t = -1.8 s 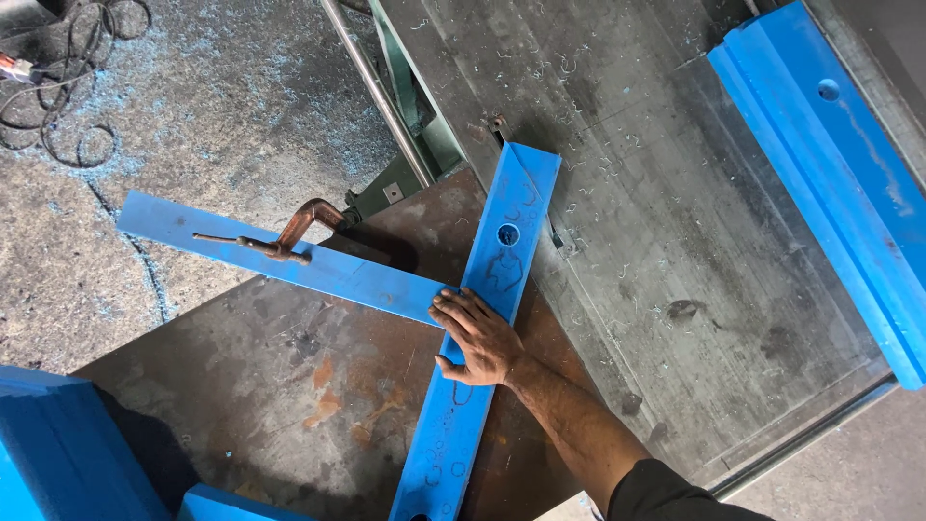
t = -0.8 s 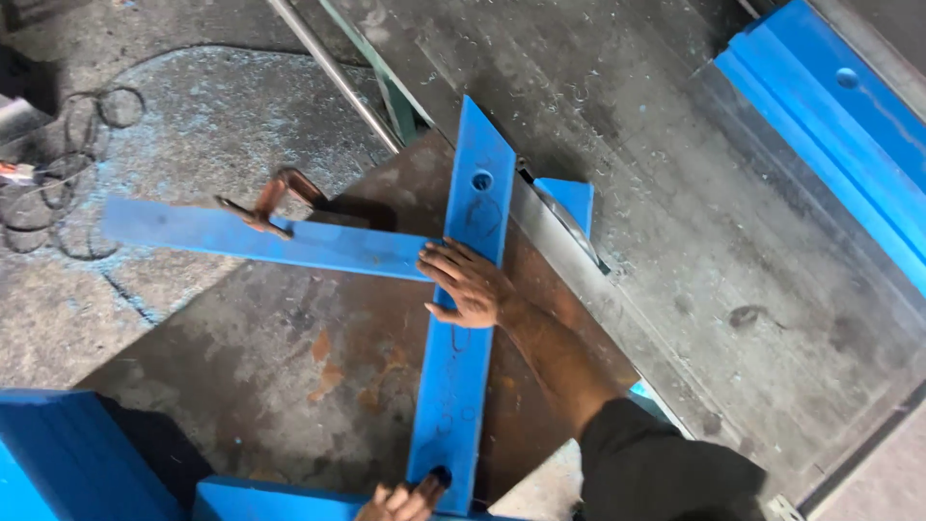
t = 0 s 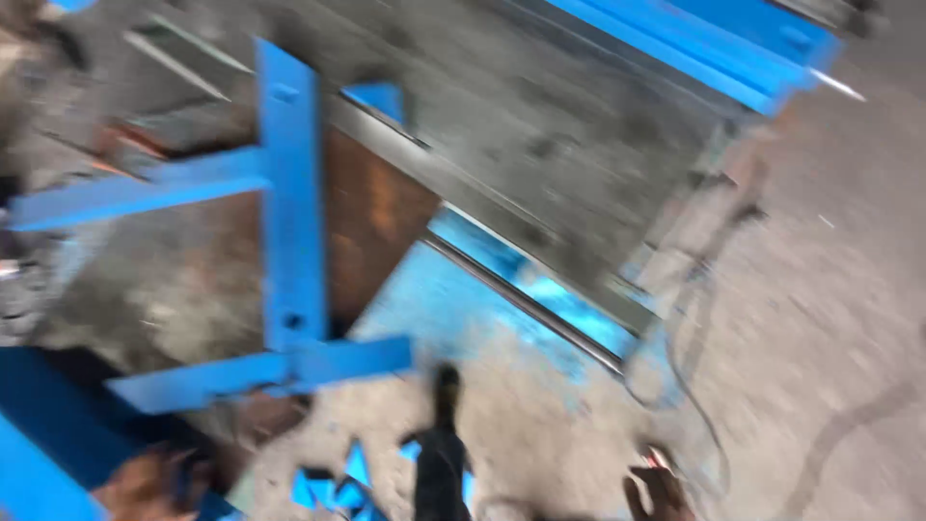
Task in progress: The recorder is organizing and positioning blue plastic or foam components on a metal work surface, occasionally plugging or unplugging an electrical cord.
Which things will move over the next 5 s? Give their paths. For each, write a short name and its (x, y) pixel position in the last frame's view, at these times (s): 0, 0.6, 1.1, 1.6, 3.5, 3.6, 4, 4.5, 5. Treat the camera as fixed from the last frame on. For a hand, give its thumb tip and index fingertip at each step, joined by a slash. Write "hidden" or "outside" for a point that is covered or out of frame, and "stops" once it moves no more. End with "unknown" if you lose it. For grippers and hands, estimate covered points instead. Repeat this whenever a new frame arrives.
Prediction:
blue plastic bar with two holes and pen marks: (292, 200) (292, 200) (292, 200) (292, 200) (292, 200) (303, 208) (323, 211) (319, 214) (298, 285)
red plug with black cord: hidden (669, 433) (695, 409) (698, 424) hidden hidden hidden hidden hidden
left hand: (199, 456)/(195, 429) (605, 488)/(601, 464) (683, 418)/(692, 396) (679, 422)/(689, 400) (195, 334)/(182, 317) (243, 322)/(222, 303) (292, 300)/(224, 281) (295, 316)/(222, 289) (139, 468)/(90, 417)
right hand: (624, 468)/(627, 456) outside (693, 410)/(711, 412) (698, 419)/(712, 424) unknown

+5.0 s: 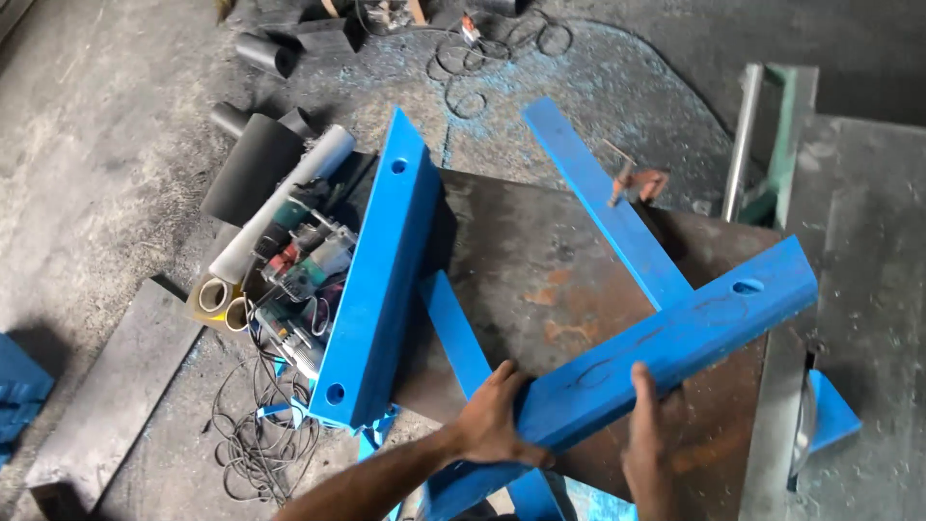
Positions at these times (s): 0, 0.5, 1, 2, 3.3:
blue plastic bar with two holes and pen marks: (615, 376) (381, 317) (385, 313) (399, 281) (397, 291)
left hand: (542, 464)/(522, 374) (358, 446)/(328, 371) (409, 381)/(360, 347) (421, 353)/(386, 312) (429, 356)/(391, 314)
right hand: (640, 367)/(653, 360) (408, 358)/(415, 343) (502, 379)/(506, 373) (506, 426)/(519, 425) (561, 466)/(569, 472)

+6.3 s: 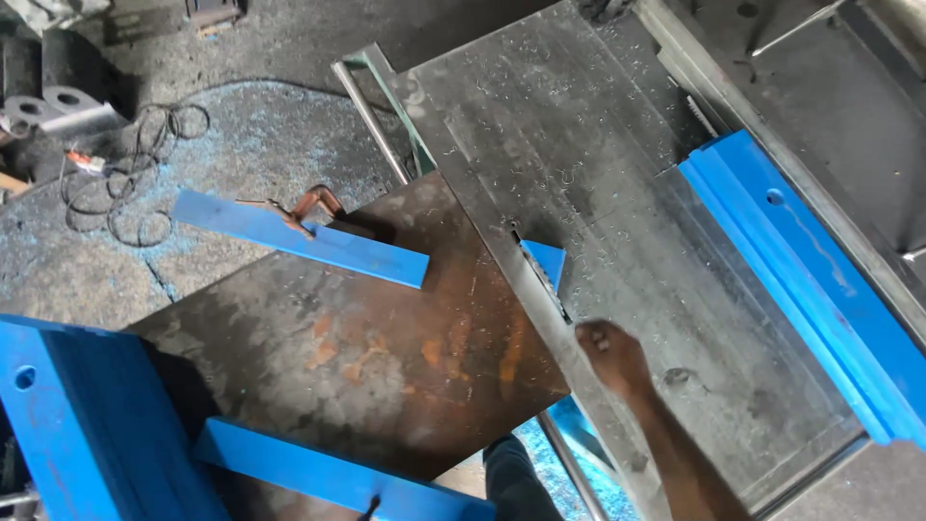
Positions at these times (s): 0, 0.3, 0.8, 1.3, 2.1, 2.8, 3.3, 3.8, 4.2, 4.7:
blue plastic bar with two holes and square ends: (839, 282) (839, 282) (839, 282) (839, 282) (839, 282) (839, 282) (839, 282) (811, 208) (795, 204) (630, 257)
blue triangular plastic offcut: (548, 263) (552, 252) (594, 340) (544, 500) hidden hidden hidden hidden hidden hidden
rusty sliding saw table with clamped blue guides: (333, 355) (333, 355) (333, 355) (333, 355) (333, 355) (316, 341) (358, 315) (346, 350) (377, 367) (369, 357)
left hand: (216, 512)/(213, 480) (356, 485)/(341, 462) (398, 506)/(383, 478) outside outside (477, 396)/(489, 388) (443, 391)/(450, 374) (478, 423)/(481, 414) (503, 421)/(508, 412) (502, 405)/(517, 405)
right hand: (576, 335)/(578, 331) (565, 253)/(560, 231) (581, 356)/(595, 315) (563, 511)/(547, 463) outside unknown

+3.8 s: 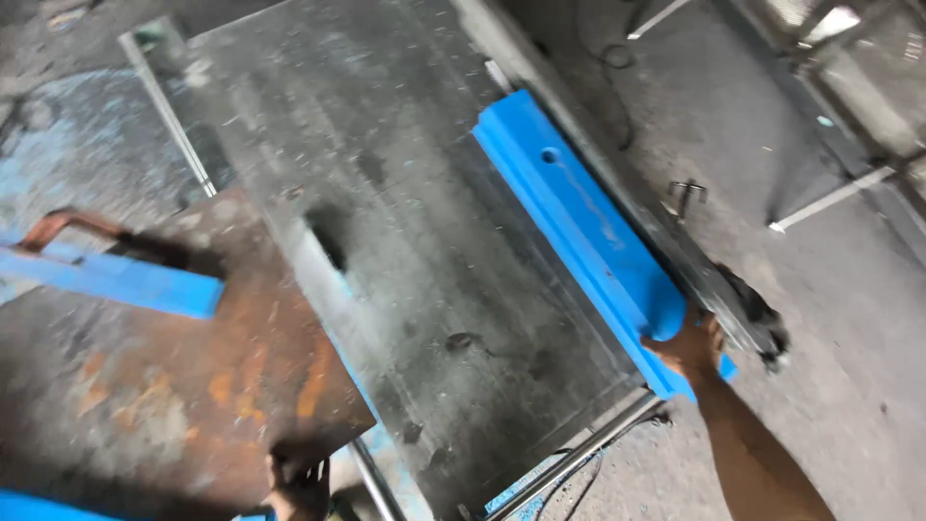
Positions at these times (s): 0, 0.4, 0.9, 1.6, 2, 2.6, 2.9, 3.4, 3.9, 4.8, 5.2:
blue plastic bar with two holes and square ends: (600, 232) (591, 224) (405, 285) (219, 293) (246, 313) (225, 302) (196, 286) (175, 284) (163, 288) (172, 279) (180, 284)
rusty sliding saw table with clamped blue guides: (116, 384) (154, 396) (132, 378) (79, 374) (62, 344) stops
left hand: (272, 453)/(290, 437) (303, 448)/(326, 430) (308, 429)/(339, 422) (325, 453)/(350, 461) (283, 466)/(259, 465) (233, 487)/(220, 474) (196, 484)/(197, 464) (194, 477)/(196, 459) (208, 480)/(202, 470) stops
right hand: (643, 341)/(696, 295) (626, 341)/(673, 313) (459, 417)/(498, 392) (304, 424)/(376, 387) (273, 421)/(344, 397) (270, 408)/(320, 413) (274, 417)/(318, 420) (270, 413)/(316, 416) (274, 334)/(312, 320) (257, 341)/(311, 304) (260, 347)/(319, 309)

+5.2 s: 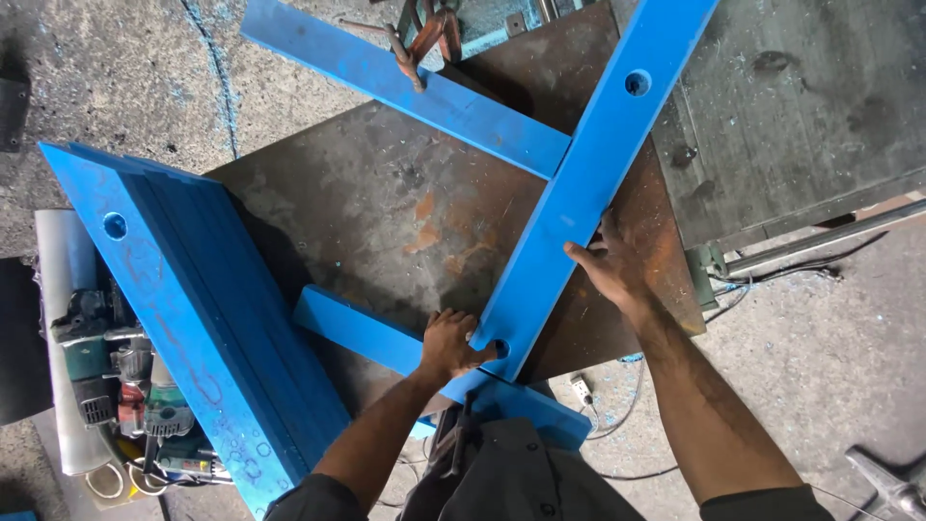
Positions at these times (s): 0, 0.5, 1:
left hand: (493, 353)/(471, 334) (470, 375)/(488, 331) (462, 385)/(497, 325)
right hand: (564, 247)/(605, 208) (567, 255)/(595, 220) (569, 254)/(585, 234)

